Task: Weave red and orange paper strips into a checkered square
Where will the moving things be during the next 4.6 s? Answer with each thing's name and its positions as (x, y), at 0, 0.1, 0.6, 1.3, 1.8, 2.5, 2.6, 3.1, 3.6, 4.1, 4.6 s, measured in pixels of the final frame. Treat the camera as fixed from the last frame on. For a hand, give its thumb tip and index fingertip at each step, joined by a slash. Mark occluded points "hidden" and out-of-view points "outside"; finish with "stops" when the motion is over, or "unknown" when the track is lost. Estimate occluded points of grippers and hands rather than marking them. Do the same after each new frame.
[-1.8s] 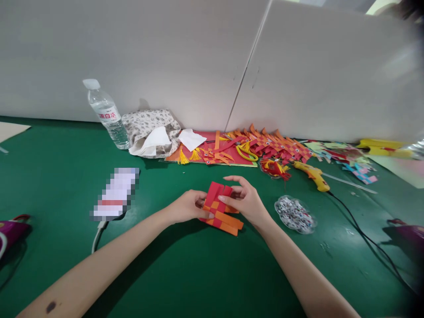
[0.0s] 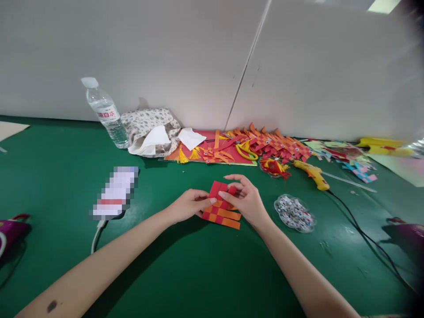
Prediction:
red and orange woven paper square: (221, 208) (220, 208) (220, 207) (217, 206) (214, 205) (207, 206) (208, 203) (206, 195) (206, 195) (206, 194) (206, 191)
left hand: (219, 200)/(218, 208) (218, 199)/(218, 208) (217, 202)/(218, 206) (217, 202)/(219, 202) (217, 206)/(216, 204) (213, 194)/(210, 193) (214, 197)/(212, 194) (211, 194)/(209, 192) (213, 197)/(210, 192) (213, 195)/(208, 190) (213, 198)/(208, 185)
right hand: (220, 193)/(225, 179) (220, 192)/(225, 179) (220, 194)/(226, 179) (221, 194)/(227, 179) (218, 196)/(223, 182) (215, 205)/(216, 185) (215, 203)/(217, 184) (219, 196)/(224, 178) (219, 196)/(222, 179) (221, 192)/(227, 178) (220, 194)/(227, 177)

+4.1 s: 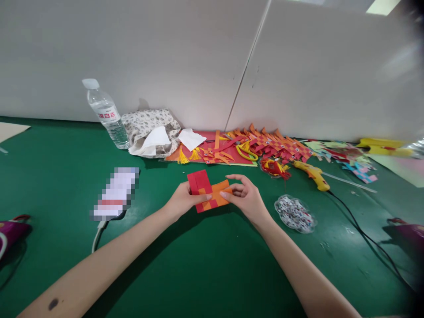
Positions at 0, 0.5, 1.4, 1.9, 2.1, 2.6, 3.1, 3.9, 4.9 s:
red and orange woven paper square: (206, 194) (207, 191) (210, 197) (209, 196) (209, 196) (208, 202) (211, 203) stops
left hand: (214, 196)/(209, 191) (213, 199)/(209, 186) (214, 208)/(210, 193) (213, 207)/(210, 191) (214, 199)/(210, 190) (212, 192)/(209, 191) (208, 187)/(205, 182) (212, 208)/(209, 209) (203, 192)/(199, 193)
right hand: (222, 193)/(227, 178) (221, 195)/(227, 178) (231, 182)/(226, 180) (219, 196)/(223, 183) (218, 196)/(221, 184) (217, 200)/(219, 186) (218, 198)/(220, 188) (220, 199)/(221, 189) (217, 211)/(216, 189)

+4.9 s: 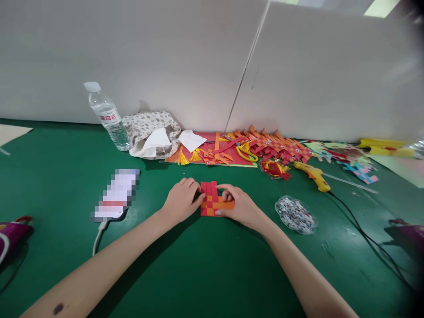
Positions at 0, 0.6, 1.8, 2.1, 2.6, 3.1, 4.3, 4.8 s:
red and orange woven paper square: (213, 202) (213, 202) (218, 209) (219, 214) (220, 217) stops
left hand: (203, 193)/(199, 194) (206, 203)/(204, 190) (213, 206)/(209, 203) (214, 210)/(210, 208) (216, 211)/(209, 211) (216, 207)/(210, 214) stops
right hand: (217, 212)/(216, 190) (217, 212)/(217, 188) (218, 202)/(224, 176) (220, 199)/(222, 178) (222, 198)/(224, 178) (219, 196)/(221, 180) (223, 190)/(230, 180) (222, 191)/(225, 184)

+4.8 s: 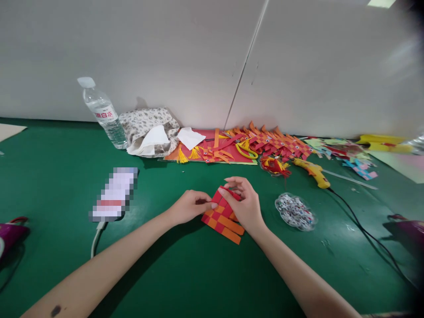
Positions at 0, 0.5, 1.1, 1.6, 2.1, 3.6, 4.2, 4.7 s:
red and orange woven paper square: (223, 217) (222, 213) (217, 211) (215, 207) (209, 203) (208, 204) (210, 200) (211, 206)
left hand: (217, 205)/(210, 212) (215, 201)/(214, 208) (216, 202)/(217, 204) (217, 204)/(218, 200) (214, 197)/(212, 197) (212, 196)/(211, 195) (212, 194)/(207, 193) (214, 199)/(209, 197)
right hand: (222, 189)/(225, 182) (223, 193)/(227, 178) (219, 195)/(224, 178) (219, 193)/(224, 180) (218, 197)/(219, 184) (217, 200)/(219, 181) (221, 194)/(228, 174) (217, 197)/(222, 176)

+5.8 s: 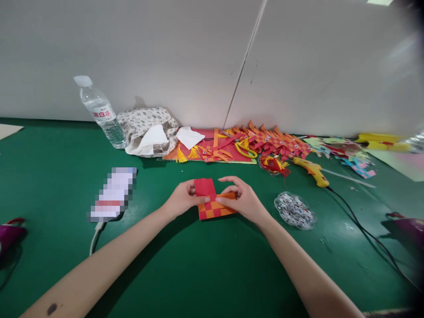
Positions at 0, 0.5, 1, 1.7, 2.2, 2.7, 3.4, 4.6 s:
yellow hot glue gun: (313, 170) (313, 170) (313, 170) (313, 170) (314, 168) (262, 162) (248, 170) (249, 170)
left hand: (214, 200)/(210, 188) (209, 204)/(200, 203) (210, 212)/(212, 211) (209, 214)/(215, 213) stops
right hand: (217, 199)/(219, 182) (218, 199)/(217, 184) (218, 200)/(216, 187) (234, 184)/(236, 173) (315, 173)/(326, 172) (268, 168)/(273, 159) (260, 182)/(265, 166) (294, 190)/(285, 183)

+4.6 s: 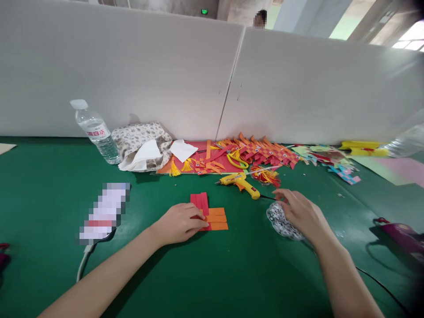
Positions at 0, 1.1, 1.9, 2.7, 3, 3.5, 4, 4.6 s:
red and orange woven paper square: (206, 216) (209, 215) (206, 216) (206, 226) (204, 221) (204, 215) stops
yellow hot glue gun: (239, 182) (239, 182) (239, 182) (239, 182) (239, 182) (239, 180) (263, 181) (254, 186)
clear round container of googly eyes: (284, 222) (284, 222) (275, 236) (151, 191) (152, 187) stops
right hand: (281, 200)/(273, 194) (268, 203)/(269, 196) (263, 240)/(266, 216) (145, 203)/(139, 179) (146, 194)/(145, 170) (250, 190)/(247, 180) (270, 197)/(268, 193) (262, 200)/(259, 192)

